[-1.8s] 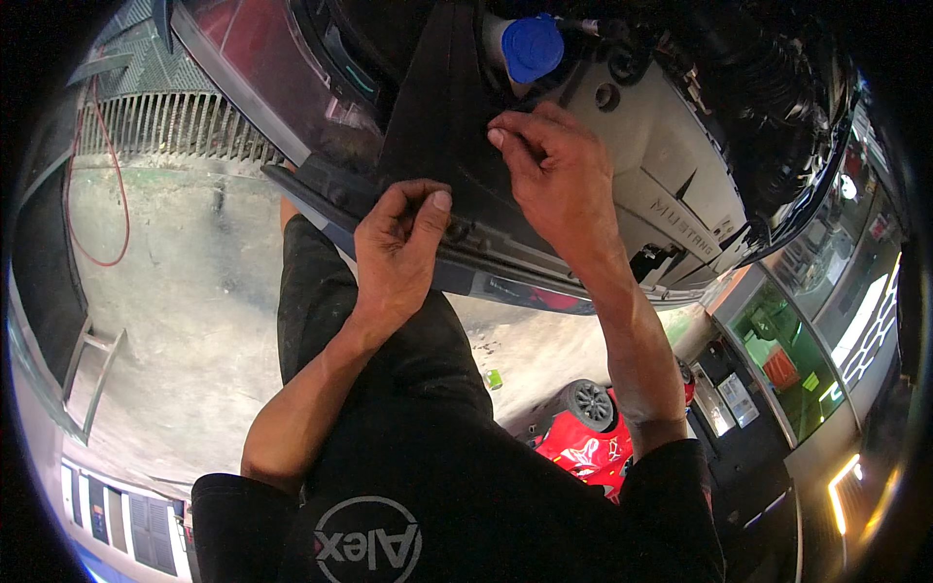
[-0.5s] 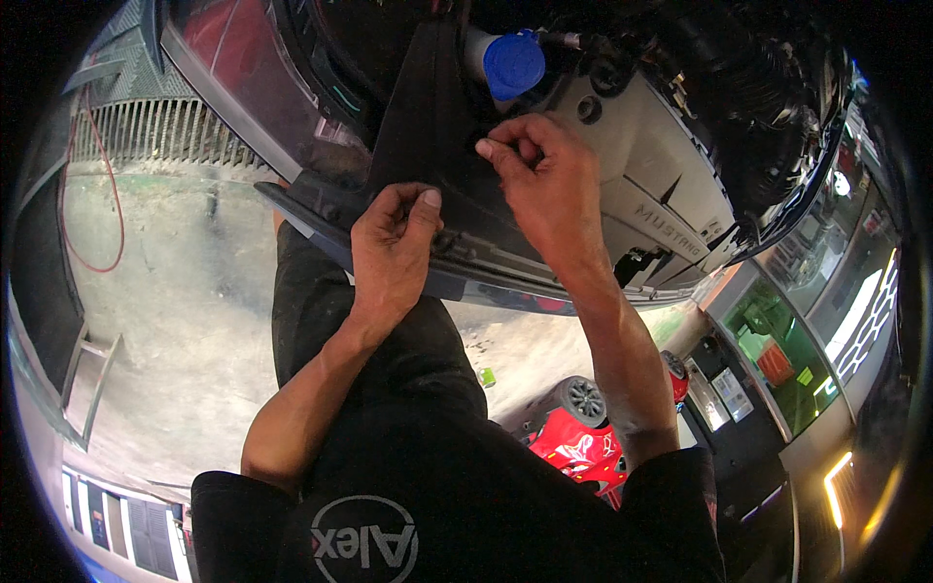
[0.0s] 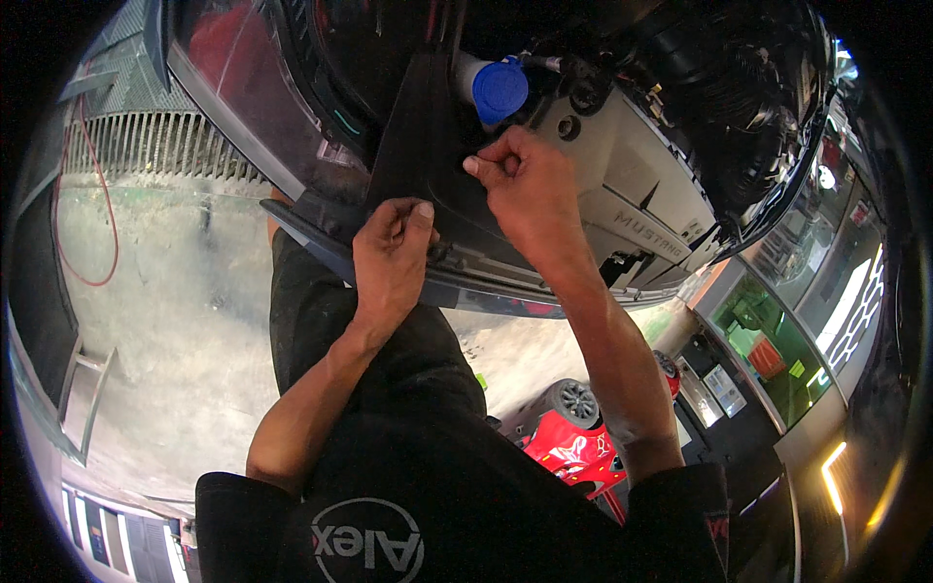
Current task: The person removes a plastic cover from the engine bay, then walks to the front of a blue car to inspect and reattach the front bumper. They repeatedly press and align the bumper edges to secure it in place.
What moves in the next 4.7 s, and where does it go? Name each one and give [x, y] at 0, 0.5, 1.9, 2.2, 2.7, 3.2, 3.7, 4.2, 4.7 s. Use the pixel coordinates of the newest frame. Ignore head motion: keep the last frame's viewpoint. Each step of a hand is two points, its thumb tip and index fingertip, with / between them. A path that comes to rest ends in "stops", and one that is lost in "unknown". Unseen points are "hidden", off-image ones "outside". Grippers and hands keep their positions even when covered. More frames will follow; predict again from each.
left hand: [427, 205]/[429, 209] [431, 206]/[432, 213] [428, 212]/[430, 220] [429, 212]/[430, 218] [429, 215]/[432, 224] [429, 215]/[430, 225] [428, 215]/[427, 227] [428, 213]/[428, 224] [438, 192]/[436, 176]
right hand: [471, 168]/[488, 162] [469, 168]/[484, 166] [470, 176]/[469, 168] [470, 174]/[470, 169] [468, 168]/[478, 161] [470, 171]/[487, 162] [467, 182]/[470, 163] [473, 188]/[467, 167] [465, 179]/[471, 172]

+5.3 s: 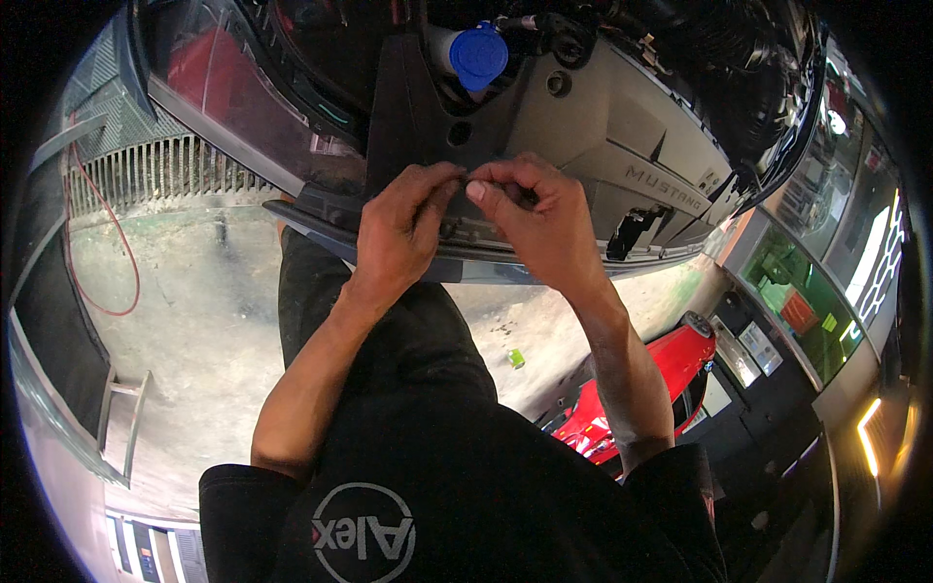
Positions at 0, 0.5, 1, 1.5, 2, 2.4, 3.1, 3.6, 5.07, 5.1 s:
small black plastic push clip: [465, 178] [457, 137] [461, 141] [455, 141] [456, 140] hidden hidden hidden hidden hidden
left hand: [441, 187]/[447, 168] [414, 175]/[409, 155] [418, 174]/[415, 156] [426, 173]/[421, 156] [426, 172]/[420, 155] [426, 172]/[420, 157] [401, 167]/[402, 162] [447, 348]/[452, 327] [673, 351]/[668, 348] [676, 349]/[671, 345]
right hand: [477, 191]/[479, 177] [464, 144]/[468, 138] [466, 145]/[469, 137] [464, 151]/[462, 137] [465, 158]/[461, 140] [477, 143]/[502, 148] [461, 138]/[478, 133] [494, 356]/[479, 344] [670, 360]/[668, 351] [673, 358]/[671, 350]

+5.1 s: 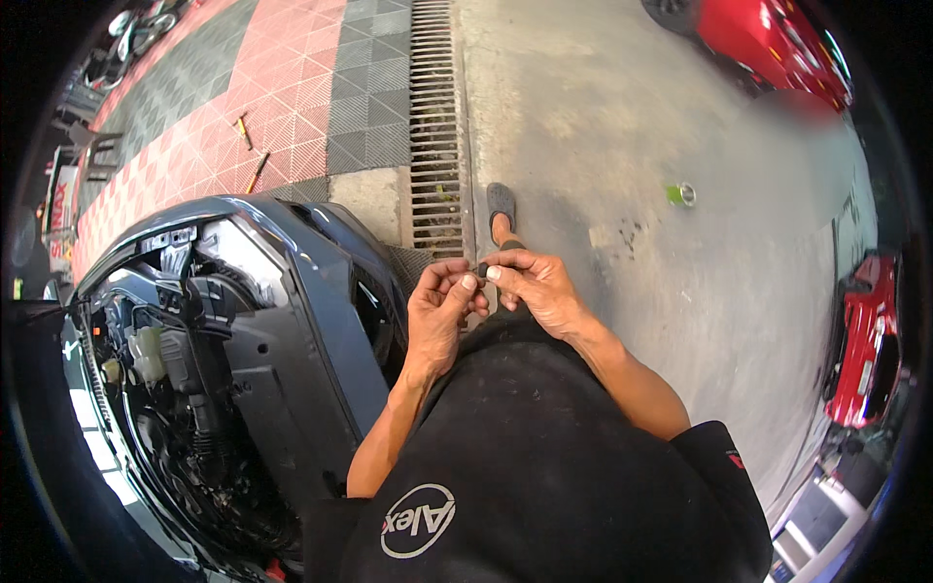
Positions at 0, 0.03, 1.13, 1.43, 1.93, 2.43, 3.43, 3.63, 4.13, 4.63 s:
small black plastic push clip: [481, 271] [477, 251] [234, 36] [199, 46] [173, 27] [155, 75] [227, 136] [228, 143] [226, 158] [225, 152]
left hand: [466, 281]/[471, 274] [463, 254]/[467, 248] [230, 39]/[232, 43] [201, 46]/[199, 51] [180, 25]/[170, 31] [158, 73]/[156, 78] [230, 133]/[231, 136] [230, 140]/[231, 144] [226, 156]/[228, 159] [224, 151]/[226, 155]
right hand: [491, 277]/[479, 271] [489, 249]/[476, 247] [240, 32]/[230, 38] [202, 39]/[195, 47] [176, 25]/[167, 31] [158, 68]/[149, 80] [222, 132]/[224, 139] [224, 139]/[226, 146] [223, 153]/[224, 161] [225, 146]/[225, 155]

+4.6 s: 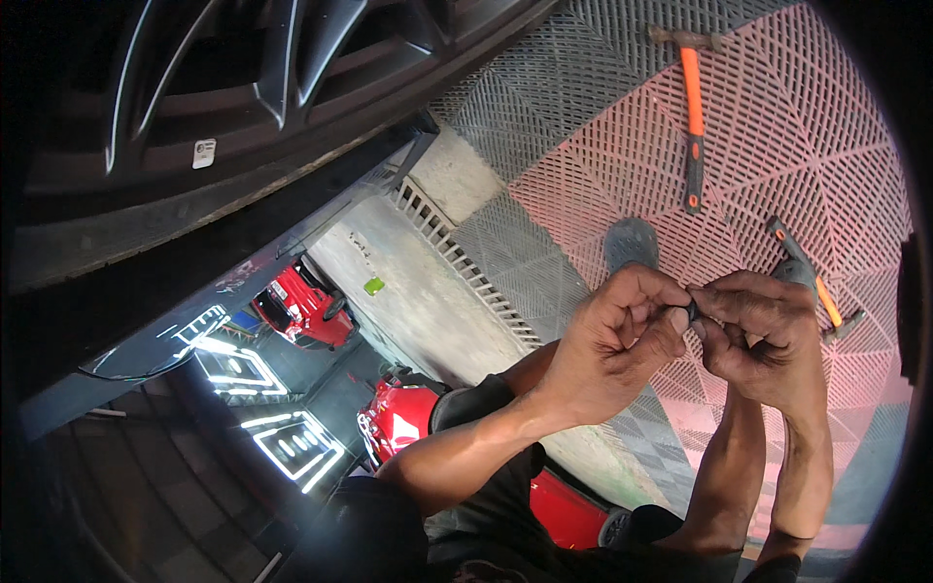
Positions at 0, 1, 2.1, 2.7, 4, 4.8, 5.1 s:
small black plastic push clip: [691, 309] [733, 323] [676, 570] outside [280, 474] [211, 345] [200, 324]
left hand: [680, 325]/[682, 297] [723, 334]/[726, 311] [659, 567]/[673, 549] outside [282, 467]/[292, 469] [215, 340]/[218, 340] [202, 321]/[206, 320]
right hand: [707, 332]/[699, 293] [729, 337]/[745, 307] [654, 576]/outside outside [276, 485]/[273, 474] [208, 354]/[204, 346] [197, 333]/[198, 325]

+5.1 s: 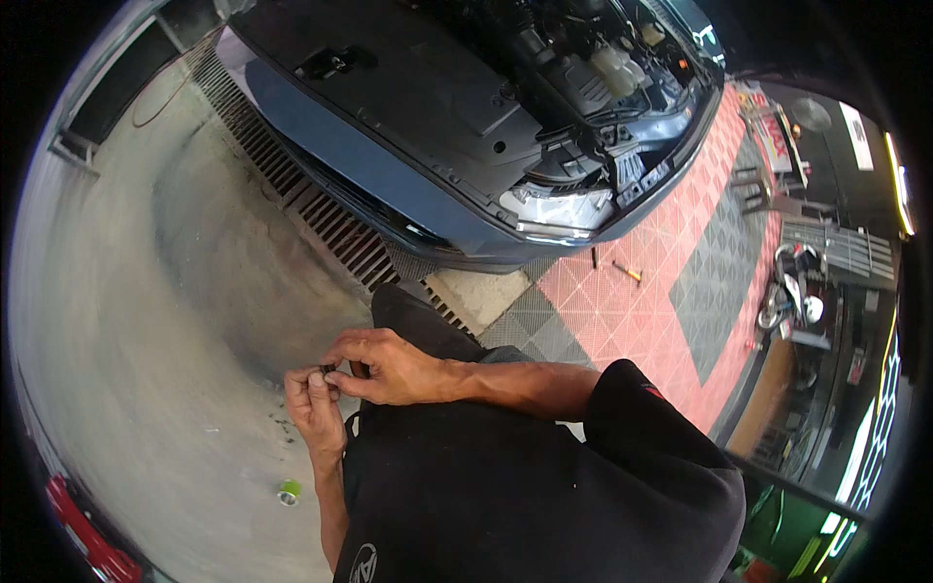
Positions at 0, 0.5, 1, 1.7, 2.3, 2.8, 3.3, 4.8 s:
small black plastic push clip: [327, 370] [204, 263] [177, 181] [121, 130] hidden hidden hidden outside
left hand: [311, 374]/[319, 375] [190, 266]/[199, 261] [171, 186]/[178, 188] [117, 126]/[125, 127] [128, 62]/[135, 64] [153, 22]/[155, 24] outside outside
right hand: [335, 384]/[329, 365] [206, 273]/[207, 255] [172, 186]/[179, 169] [119, 137]/[127, 127] [168, 56]/[177, 56] [175, 33]/[184, 34] [194, 2]/[202, 7] [276, 4]/[291, 7]

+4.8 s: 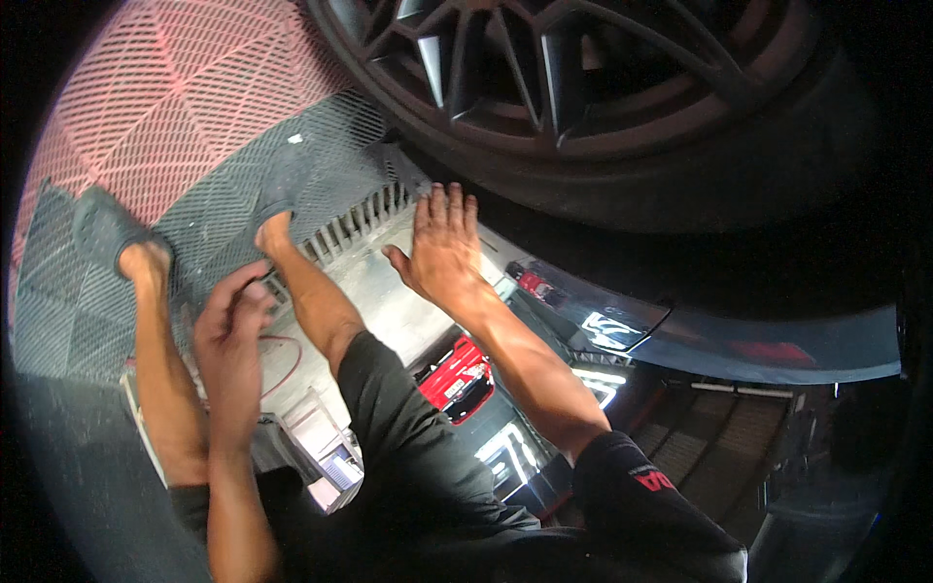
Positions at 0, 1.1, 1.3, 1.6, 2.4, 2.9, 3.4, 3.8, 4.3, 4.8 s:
small black plastic push clip: [265, 277] [262, 272] [276, 273] [303, 269] hidden hidden [580, 500] [558, 471] [554, 438] [580, 404]
left hand: [255, 291]/[260, 268] [255, 283]/[259, 267] [269, 283]/[275, 266] [291, 275]/[303, 263] [333, 407]/[327, 392] [495, 478]/[485, 452] [583, 502]/[581, 500] [556, 477]/[560, 471] [555, 445]/[560, 439] [583, 407]/[580, 403]
right hand: [389, 247]/[429, 194] [371, 213]/[408, 165] [360, 198]/[396, 159] [380, 217]/[410, 175] [475, 385]/[468, 345] [519, 446]/[499, 408] [575, 512]/[576, 493] [557, 471]/[556, 464] [552, 439]/[545, 443] [580, 409]/[576, 403]

